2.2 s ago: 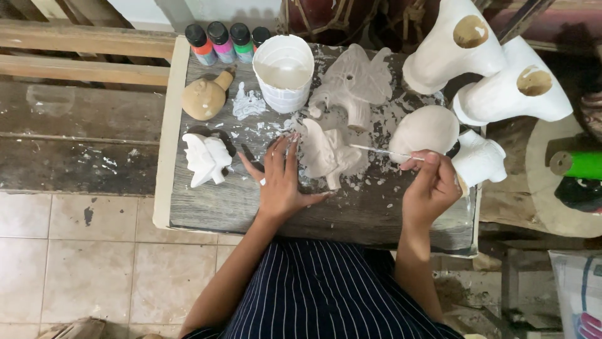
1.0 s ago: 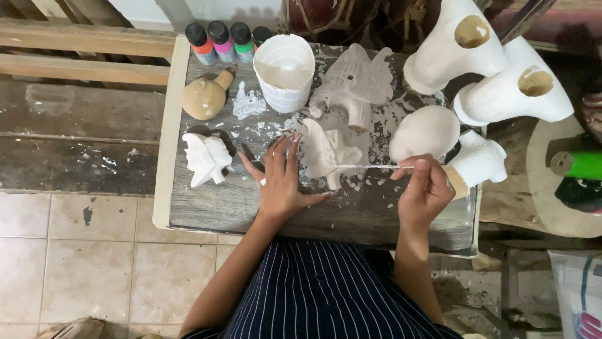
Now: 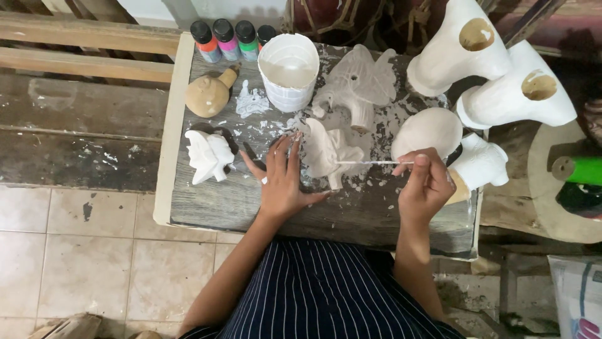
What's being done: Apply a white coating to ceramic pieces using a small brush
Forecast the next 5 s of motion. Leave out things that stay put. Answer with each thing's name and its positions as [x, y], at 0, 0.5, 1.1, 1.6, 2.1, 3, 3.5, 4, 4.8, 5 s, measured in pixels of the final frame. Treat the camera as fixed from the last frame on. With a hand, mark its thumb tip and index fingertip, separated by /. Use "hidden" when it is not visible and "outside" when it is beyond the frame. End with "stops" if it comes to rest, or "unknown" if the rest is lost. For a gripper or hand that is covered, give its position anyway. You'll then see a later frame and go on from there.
small thin paintbrush: [374, 162] [352, 146] [350, 149] [345, 144] [347, 152] [357, 137] [347, 131] [351, 126] [341, 123] [346, 116]
right hand: [424, 155]/[402, 165] [387, 141]/[370, 147] [366, 140]/[357, 150] [363, 136]/[353, 146] [359, 140]/[350, 151] [380, 121]/[364, 138] [373, 107]/[362, 126] [375, 104]/[365, 129] [366, 97]/[354, 119] [371, 97]/[356, 116]

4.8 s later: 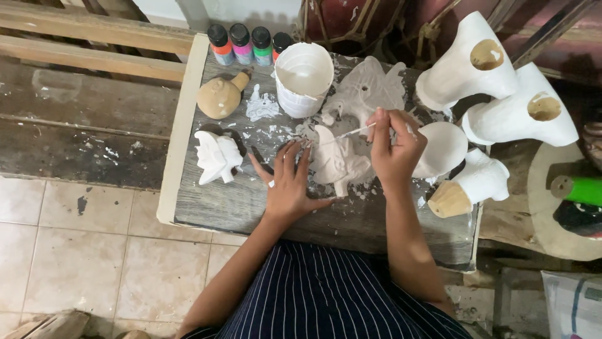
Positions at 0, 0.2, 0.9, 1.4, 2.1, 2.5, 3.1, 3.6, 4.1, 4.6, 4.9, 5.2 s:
small thin paintbrush: [354, 132] [359, 126] [369, 152] [353, 169] [347, 177] [369, 183] [381, 189] [400, 186] [396, 183] [393, 183] [388, 189] [387, 189]
right hand: [380, 109]/[367, 129] [385, 109]/[369, 127] [394, 133]/[377, 150] [372, 161]/[362, 173] [368, 167]/[358, 177] [398, 176]/[383, 186] [415, 187]/[400, 190] [444, 189]/[422, 195] [445, 185]/[423, 190] [439, 184]/[418, 192] [434, 184]/[414, 192] [427, 181]/[407, 191]

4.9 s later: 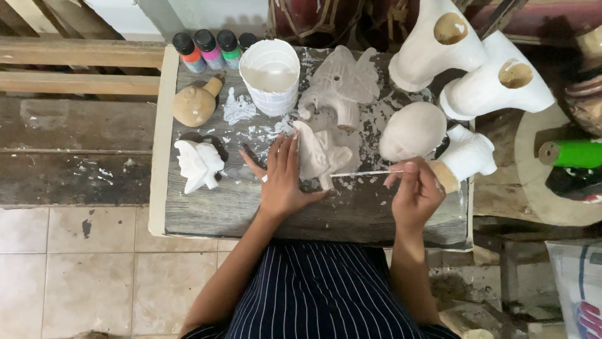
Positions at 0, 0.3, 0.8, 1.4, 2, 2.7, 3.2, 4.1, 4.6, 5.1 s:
small thin paintbrush: [369, 173] [368, 174] [366, 161] [402, 168] [413, 170] [398, 166] [396, 164] [385, 170] [377, 174] [372, 177]
white carved puppet head with curved crest: [320, 154] [320, 154] [320, 154] [321, 154] [316, 154] [265, 150] [260, 140] [254, 148] stops
left hand: [333, 201]/[297, 135] [331, 197]/[296, 136] [331, 201]/[293, 136] [328, 196]/[291, 134] [325, 200]/[290, 142] [286, 186]/[235, 142] [286, 177]/[221, 126] [243, 182]/[156, 165] [258, 178]/[175, 159] [237, 174]/[178, 154]
right hand: [412, 163]/[395, 174] [405, 161]/[388, 174] [411, 157]/[391, 166] [461, 169]/[435, 174] [478, 175]/[461, 177] [462, 165]/[437, 171] [461, 162]/[435, 170] [445, 163]/[427, 173] [435, 168]/[422, 174] [428, 170]/[414, 179]

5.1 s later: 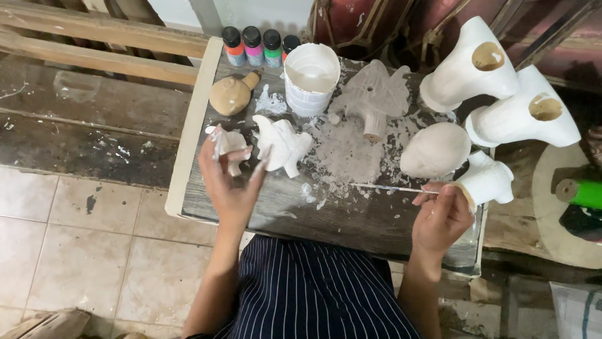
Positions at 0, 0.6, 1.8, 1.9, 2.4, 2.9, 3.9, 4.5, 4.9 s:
small thin paintbrush: [395, 188] [395, 179] [362, 169] [362, 168] [444, 176] [529, 192] [466, 199] [400, 191] [398, 194]
small white carved torso with bare tan base: [483, 180] [483, 180] [483, 180] [483, 180] [483, 180] [495, 183] [417, 179] [356, 168] [347, 164]
left hand: [269, 165]/[220, 136] [315, 188]/[314, 178] [325, 177]/[336, 173] [329, 177]/[338, 175] [365, 198]/[369, 196] [471, 202]/[478, 193] [394, 219]/[394, 208] [349, 215]/[343, 184] [340, 207]/[341, 183]
right hand: [452, 188]/[436, 195] [443, 194]/[425, 192] [391, 194]/[386, 188] [392, 194]/[386, 187] [462, 208]/[460, 202] [519, 233]/[530, 225] [472, 236]/[494, 221] [451, 209]/[440, 208] [443, 204]/[432, 205]

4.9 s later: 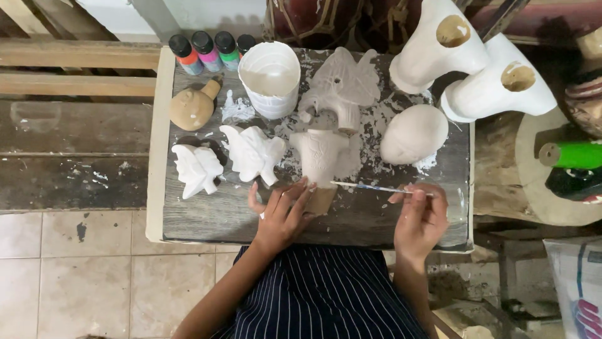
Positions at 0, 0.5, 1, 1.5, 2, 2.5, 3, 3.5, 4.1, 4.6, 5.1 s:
small thin paintbrush: [376, 187] [359, 190] [381, 185] [325, 53] [278, 78] [351, 60] [379, 171] [361, 190] [372, 192] [366, 191] [366, 188]
left hand: [316, 213]/[314, 187] [313, 209]/[310, 188] [313, 211]/[310, 189] [317, 206]/[311, 182] [321, 214]/[307, 184] [323, 197]/[292, 177] [323, 207]/[295, 183] [321, 208]/[296, 181] stops
right hand: [422, 192]/[411, 194] [406, 186]/[394, 191] [427, 182]/[413, 187] [371, 33]/[361, 37] [284, 65]/[278, 70] [410, 41]/[400, 46] [434, 166]/[425, 170] [404, 188]/[392, 193] [416, 190]/[403, 195] [411, 187]/[396, 193] [411, 184]/[395, 190]

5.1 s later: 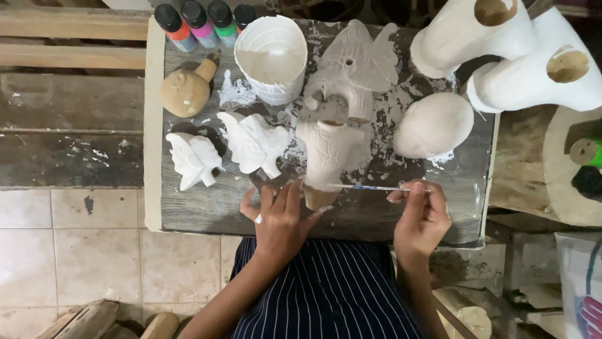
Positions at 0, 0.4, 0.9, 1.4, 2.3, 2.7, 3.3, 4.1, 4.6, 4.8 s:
small thin paintbrush: [373, 187] [378, 186] [388, 190] [385, 193] [384, 198] [387, 189] [368, 194] [382, 183] [379, 189] [372, 176]
small white carved torso with bare tan base: [326, 158] [326, 159] [326, 159] [326, 159] [326, 161] [327, 161] [329, 162] [358, 156] stops
left hand: [327, 209]/[300, 178] [325, 208]/[298, 182] [327, 209]/[298, 180] [323, 209]/[297, 181] [325, 209]/[299, 182] [329, 212]/[301, 181] [328, 213]/[300, 185] [315, 194]/[319, 155] [310, 189]/[313, 159] [311, 190]/[313, 160]
right hand: [423, 185]/[405, 191] [427, 184]/[410, 190] [437, 186]/[420, 192] [430, 193]/[412, 199] [429, 199]/[412, 204] [431, 191]/[414, 194] [416, 191]/[398, 194] [423, 185]/[405, 188] [420, 186]/[405, 191] [416, 182]/[399, 184]

